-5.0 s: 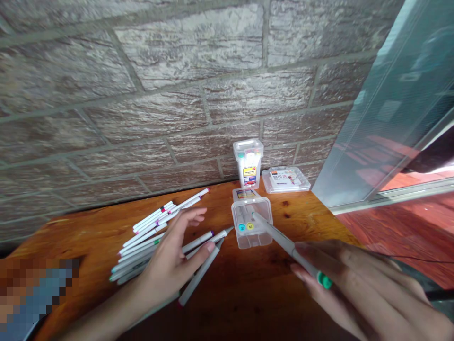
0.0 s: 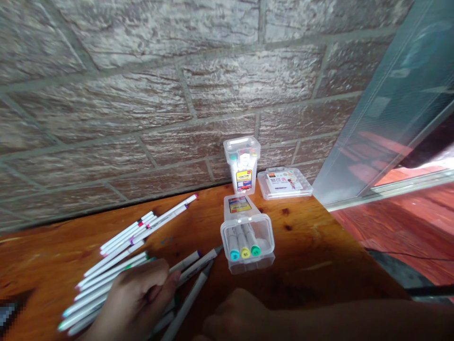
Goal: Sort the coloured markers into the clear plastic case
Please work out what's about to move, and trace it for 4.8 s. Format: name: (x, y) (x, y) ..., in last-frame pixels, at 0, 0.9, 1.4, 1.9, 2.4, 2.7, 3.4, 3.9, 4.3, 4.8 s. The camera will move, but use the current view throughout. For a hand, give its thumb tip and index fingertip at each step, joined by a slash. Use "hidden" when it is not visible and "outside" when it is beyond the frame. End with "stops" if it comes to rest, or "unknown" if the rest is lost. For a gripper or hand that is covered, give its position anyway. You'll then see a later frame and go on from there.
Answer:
white marker with purple ends: (177, 268) (177, 268) (177, 268) (178, 265) (146, 234) (170, 263) (170, 275) (177, 271) (146, 256) (145, 283)
left hand: (172, 269)/(156, 305) (165, 263)/(141, 297) (164, 266)/(171, 271) (178, 267)/(182, 272) (141, 245)/(149, 232) (159, 274)/(174, 261) (141, 268)/(154, 265) (143, 263)/(152, 259) (100, 253)/(111, 248) (102, 274)/(115, 270)
right hand: outside outside outside outside outside (174, 318)/(172, 308) (185, 289)/(182, 276) (184, 290)/(181, 275) outside outside

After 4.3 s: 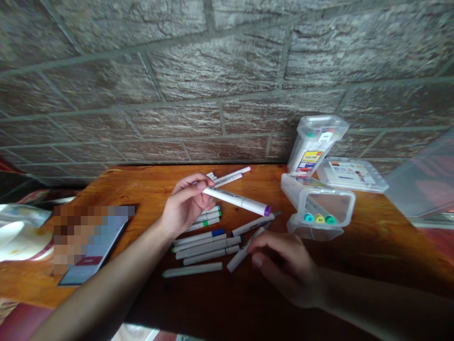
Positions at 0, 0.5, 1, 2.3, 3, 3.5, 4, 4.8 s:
white marker with purple ends: (233, 199) (232, 217) (242, 222) (247, 225) (246, 227) (245, 227) (246, 227) (249, 225)
left hand: (210, 186)/(213, 185) (210, 200)/(215, 201) (216, 206)/(221, 209) (230, 215)/(233, 217) (223, 220)/(238, 204) (220, 217)/(237, 205) (222, 215)/(236, 209) (225, 215)/(232, 210)
right hand: (253, 259)/(249, 261) (253, 273)/(249, 266) (260, 237)/(258, 254) (267, 235)/(258, 230) (266, 237)/(258, 232) (265, 236)/(256, 232) (266, 236)/(257, 232) (268, 234)/(262, 229)

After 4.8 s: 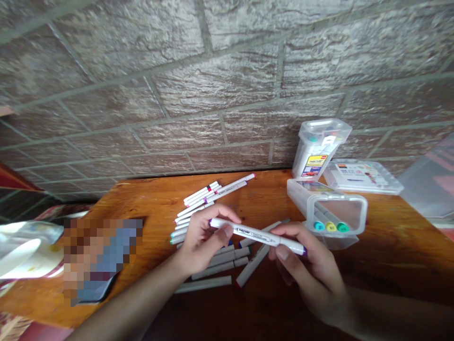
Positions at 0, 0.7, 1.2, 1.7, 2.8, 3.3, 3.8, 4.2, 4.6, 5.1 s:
left hand: (232, 226)/(238, 221) (226, 226)/(239, 227) (235, 228)/(240, 233) (232, 227)/(239, 231) (234, 223)/(238, 227) (236, 216)/(238, 219) (236, 215)/(236, 218) (239, 219)/(242, 220) (233, 228)/(240, 230) (229, 223)/(241, 228)
right hand: (278, 245)/(271, 240) (296, 238)/(282, 234) (284, 232)/(279, 237) (283, 234)/(279, 237) (278, 233)/(271, 238) (278, 232)/(271, 239) (276, 232)/(268, 239) (286, 236)/(278, 231) (285, 237)/(278, 237) (291, 233)/(281, 234)

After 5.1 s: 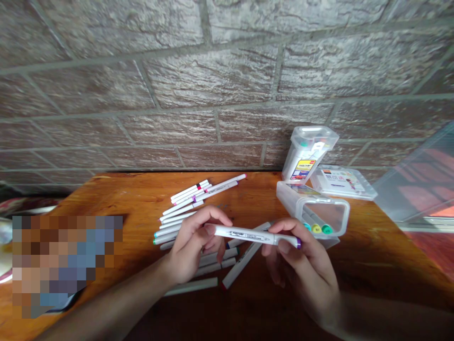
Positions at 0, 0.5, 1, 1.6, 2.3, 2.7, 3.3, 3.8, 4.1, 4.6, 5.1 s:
white marker with purple ends: (252, 236) (247, 235) (248, 234) (248, 233) (252, 231) (252, 228) (245, 218) (242, 217) (241, 219) (244, 222) (248, 227)
left hand: (218, 223)/(230, 228) (225, 229)/(226, 229) (226, 219)/(224, 228) (228, 225)/(226, 226) (229, 224)/(232, 225) (222, 221)/(232, 220) (210, 204)/(223, 203) (205, 201)/(222, 203) (203, 203)/(220, 205) (214, 202)/(224, 207) (234, 221)/(232, 220)
right hand: (279, 235)/(269, 235) (272, 232)/(264, 237) (269, 230)/(264, 237) (270, 232)/(266, 234) (274, 227)/(272, 229) (280, 223)/(275, 224) (286, 217)/(272, 216) (288, 214)/(271, 214) (288, 216)/(268, 216) (272, 220)/(258, 224) (269, 224)/(264, 228)

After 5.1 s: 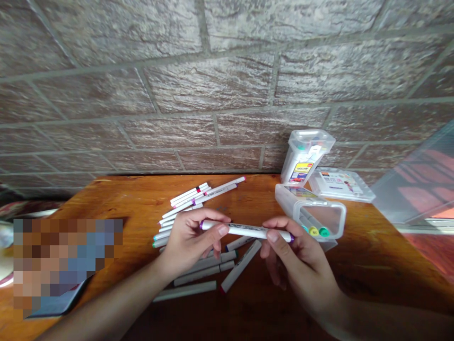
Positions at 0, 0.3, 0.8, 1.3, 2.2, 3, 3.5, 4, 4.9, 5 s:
left hand: (233, 224)/(231, 223) (233, 228)/(230, 226) (230, 222)/(230, 225) (223, 220)/(230, 221) (212, 211)/(227, 216) (208, 211)/(223, 216) (207, 210)/(221, 217) (212, 210)/(224, 220) (217, 219)/(226, 219) (217, 218)/(226, 219)
right hand: (266, 227)/(262, 231) (269, 226)/(266, 231) (267, 229)/(266, 232) (271, 225)/(266, 226) (282, 225)/(267, 227) (287, 225)/(268, 228) (288, 225)/(266, 229) (281, 222)/(262, 227) (273, 225)/(263, 228) (271, 227)/(263, 227)

